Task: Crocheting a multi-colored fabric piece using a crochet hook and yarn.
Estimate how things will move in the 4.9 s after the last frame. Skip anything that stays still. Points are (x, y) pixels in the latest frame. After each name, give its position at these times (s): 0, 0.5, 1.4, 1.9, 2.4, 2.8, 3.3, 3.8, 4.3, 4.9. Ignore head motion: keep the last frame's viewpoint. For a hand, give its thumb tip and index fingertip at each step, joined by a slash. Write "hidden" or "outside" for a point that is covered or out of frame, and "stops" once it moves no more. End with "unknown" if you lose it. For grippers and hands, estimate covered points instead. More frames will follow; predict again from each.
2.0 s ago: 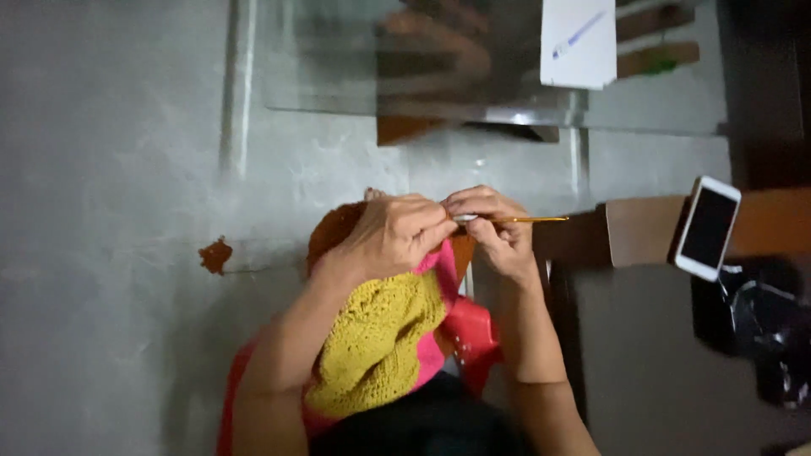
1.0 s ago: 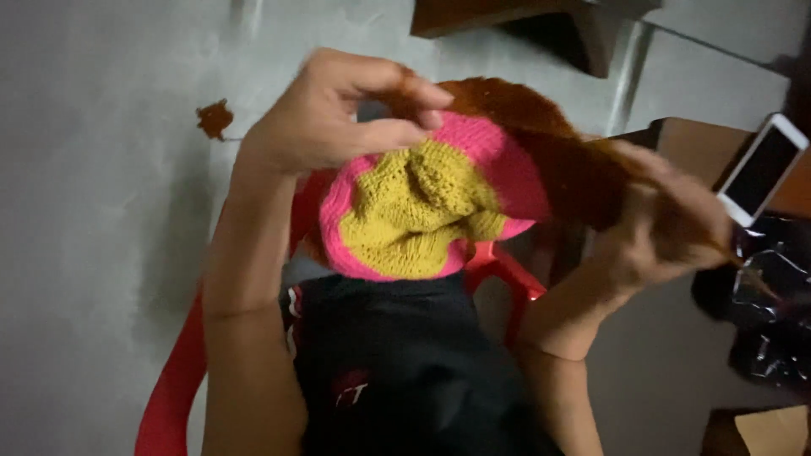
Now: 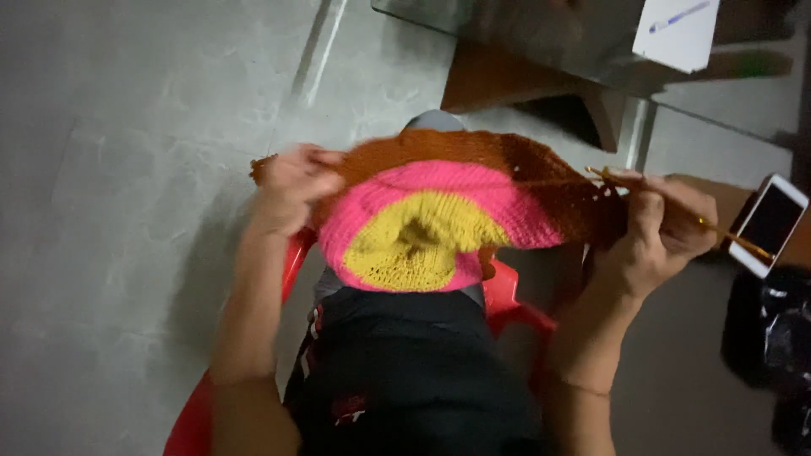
yellow, pink and brown crocheted piece: (450, 209) (431, 207) (456, 211) (469, 205) (434, 206) (427, 196) (449, 215) (446, 228) (436, 223) (426, 226)
gold crochet hook: (682, 213) (607, 226) (670, 221) (643, 203) (617, 223) (622, 236) (628, 253) (610, 253) (601, 248) (555, 220)
left hand: (337, 181)/(337, 160) (483, 202)/(488, 148) (130, 118)/(124, 105) unknown
right hand: (652, 186)/(646, 182) (556, 208)/(562, 199) (628, 200)/(628, 198) (659, 205)/(638, 204) (577, 206)/(573, 202) (578, 218)/(586, 212) (585, 246)/(584, 238) (558, 251)/(557, 241) (557, 242)/(561, 238) (525, 207)/(535, 205)

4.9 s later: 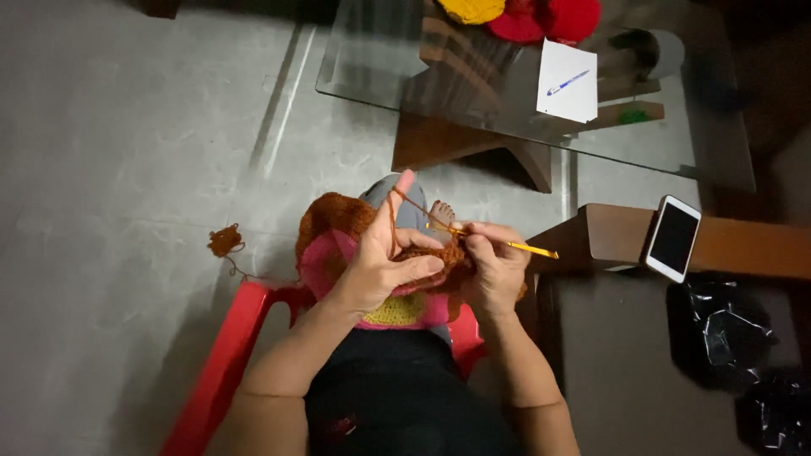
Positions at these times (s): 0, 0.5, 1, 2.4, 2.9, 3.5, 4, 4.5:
gold crochet hook: (494, 241) (493, 264) (488, 272) (497, 279) (483, 267) (492, 270) (480, 279) (511, 281)
left hand: (441, 269)/(404, 180) (444, 268)/(387, 180) (442, 268)/(406, 187) (425, 263)/(419, 223) (436, 260)/(425, 214) (413, 227)/(394, 244) (458, 279)/(380, 156) (449, 282)/(410, 168)
right hand: (466, 233)/(475, 230) (459, 245)/(468, 239) (456, 241)/(456, 238) (481, 272)/(471, 268) (443, 262)/(448, 249) (464, 261)/(467, 248) (465, 288)/(462, 279) (515, 287)/(499, 273)

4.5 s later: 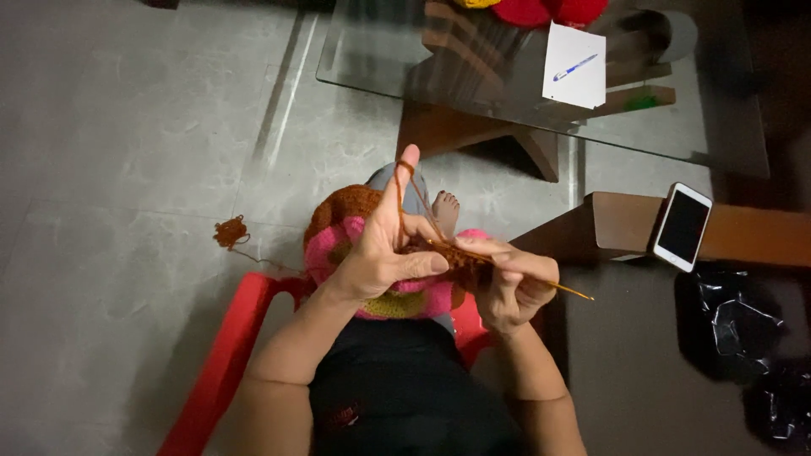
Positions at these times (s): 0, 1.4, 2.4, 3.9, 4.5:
gold crochet hook: (513, 270) (504, 278) (522, 244) (495, 236) (489, 246)
left hand: (450, 272)/(411, 155) (439, 262)/(414, 158) (454, 266)/(440, 178) (446, 245)/(393, 159) (456, 265)/(426, 171)
right hand: (517, 276)/(501, 262) (498, 281)/(483, 263) (536, 250)/(515, 239) (508, 233)/(492, 231) (486, 250)/(475, 237)

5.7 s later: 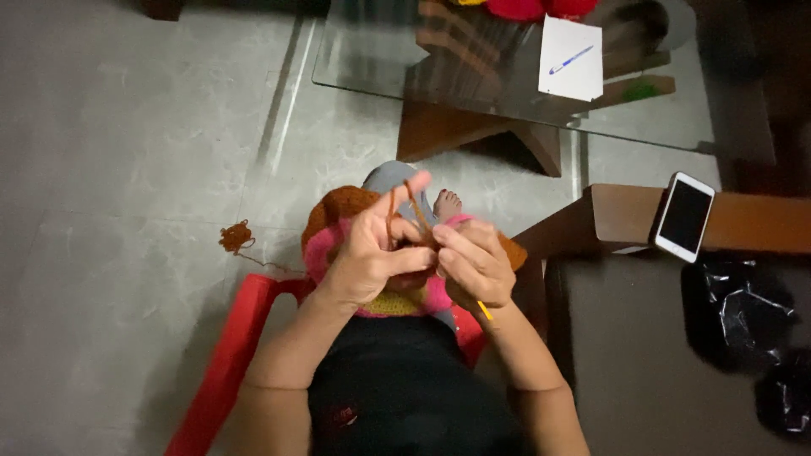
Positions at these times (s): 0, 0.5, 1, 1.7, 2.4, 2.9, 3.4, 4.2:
gold crochet hook: (456, 272) (514, 263) (527, 226) (466, 256) (504, 268) (498, 259) (535, 261) (507, 238)
left hand: (435, 261)/(424, 180) (432, 253)/(430, 198) (393, 222)/(365, 246) (444, 258)/(390, 155) (447, 256)/(418, 169) (444, 266)/(416, 168) (424, 272)/(439, 201) (425, 261)/(427, 196)
right hand: (434, 263)/(437, 258) (516, 268)/(486, 271) (534, 223)/(516, 229) (448, 255)/(447, 251) (505, 274)/(492, 261) (490, 265)/(479, 247) (544, 266)/(521, 260) (519, 237)/(501, 235)

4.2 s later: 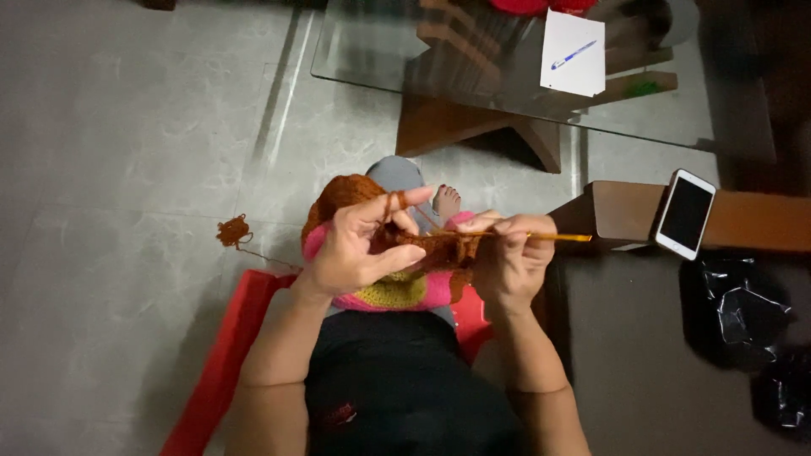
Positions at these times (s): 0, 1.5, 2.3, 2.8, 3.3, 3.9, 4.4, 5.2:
gold crochet hook: (509, 236) (507, 250) (477, 259) (526, 273) (463, 262) (536, 274) (466, 260) (475, 272)
left hand: (427, 258)/(429, 192) (443, 257)/(441, 217) (443, 250)/(385, 163) (437, 259)/(403, 153) (443, 262)/(410, 163) (435, 276)/(438, 183) (446, 259)/(424, 168) (432, 261)/(432, 178)
right hand: (522, 234)/(503, 233) (506, 251)/(500, 246) (449, 257)/(452, 247) (520, 277)/(505, 262) (445, 274)/(449, 260) (539, 280)/(517, 269) (445, 262)/(452, 255) (459, 277)/(455, 261)

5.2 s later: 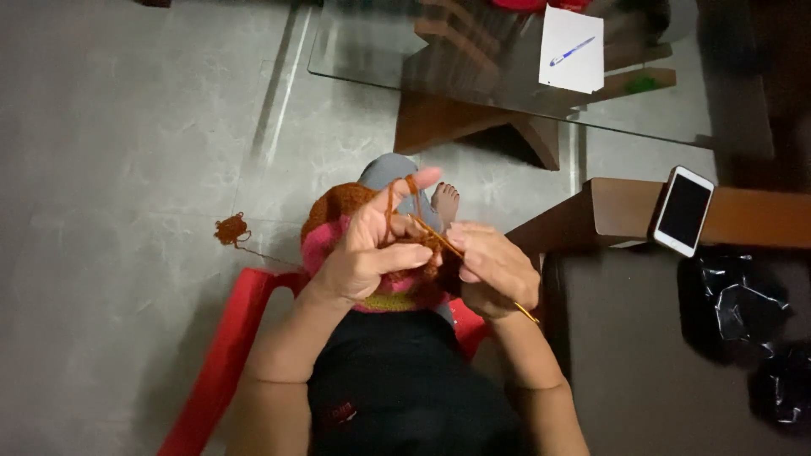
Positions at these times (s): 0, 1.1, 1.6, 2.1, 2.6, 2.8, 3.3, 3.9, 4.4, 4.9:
gold crochet hook: (475, 269) (489, 269) (509, 274) (517, 285) (528, 267) (517, 255) (520, 259) (500, 251) (494, 251) (516, 250)
left hand: (432, 258)/(431, 174) (447, 258)/(415, 173) (434, 246)/(409, 166) (423, 242)/(406, 167) (427, 262)/(433, 183) (444, 255)/(420, 168) (438, 258)/(429, 165) (447, 251)/(430, 168) (447, 238)/(429, 172) (452, 246)/(437, 173)
right hand: (459, 274)/(455, 258) (481, 284)/(470, 260) (507, 283)/(500, 264) (520, 292)/(516, 277) (531, 270)/(515, 264) (519, 258)/(507, 250) (517, 266)/(507, 252) (495, 257)/(494, 246) (495, 260)/(488, 243) (527, 257)/(516, 244)

